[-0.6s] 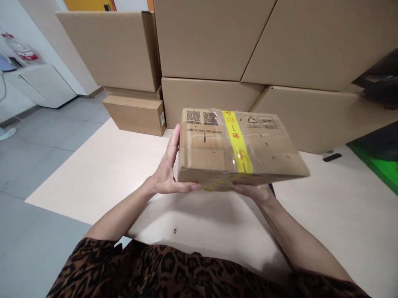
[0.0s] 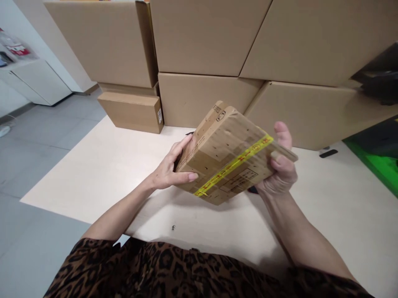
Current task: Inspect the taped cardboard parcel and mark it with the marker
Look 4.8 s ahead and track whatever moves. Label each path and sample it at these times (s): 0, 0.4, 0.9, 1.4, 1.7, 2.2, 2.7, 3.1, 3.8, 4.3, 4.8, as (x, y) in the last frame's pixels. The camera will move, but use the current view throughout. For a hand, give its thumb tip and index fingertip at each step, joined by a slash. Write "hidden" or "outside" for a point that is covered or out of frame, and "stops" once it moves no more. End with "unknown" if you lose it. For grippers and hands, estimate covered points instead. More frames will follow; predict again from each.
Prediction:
cardboard parcel with yellow tape: (229, 156) (231, 154) (214, 154) (221, 155) (216, 165) (208, 159) (210, 158) (215, 143) (218, 156) (235, 142) (210, 151)
left hand: (191, 182)/(191, 135) (191, 176)/(192, 138) (167, 133)/(180, 136) (178, 142)/(190, 147) (177, 142)/(188, 133) (169, 138)/(179, 133) (169, 133)/(184, 141) (170, 135)/(176, 138) (189, 171)/(187, 142) (187, 170)/(188, 136) (171, 147)/(177, 140)
right hand: (267, 158)/(275, 122) (268, 134)/(262, 134) (248, 146)/(246, 135) (242, 164)/(258, 123) (238, 151)/(239, 132) (247, 143)/(229, 138) unknown

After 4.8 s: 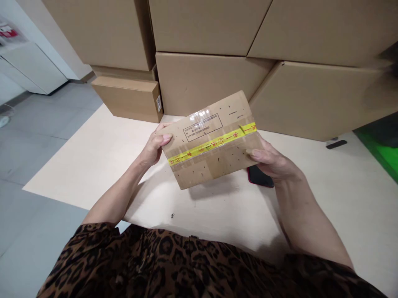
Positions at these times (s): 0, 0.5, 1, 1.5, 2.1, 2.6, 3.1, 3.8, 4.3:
cardboard parcel with yellow tape: (210, 141) (209, 136) (210, 134) (220, 144) (187, 120) (157, 99) (175, 119) (195, 137) (196, 138)
black marker pen: (204, 119) (204, 119) (204, 119) (204, 119) hidden hidden hidden (288, 133) (244, 132)
left hand: (170, 136)/(176, 129) (178, 158)/(174, 115) (175, 140)/(176, 128) (171, 129)/(180, 124) (148, 115)/(158, 111) (113, 103)/(127, 96) (143, 113)/(151, 116) (175, 121)/(175, 124) (194, 155)/(181, 127)
right hand: (245, 151)/(235, 132) (239, 136)/(232, 134) (246, 137)/(233, 121) unknown

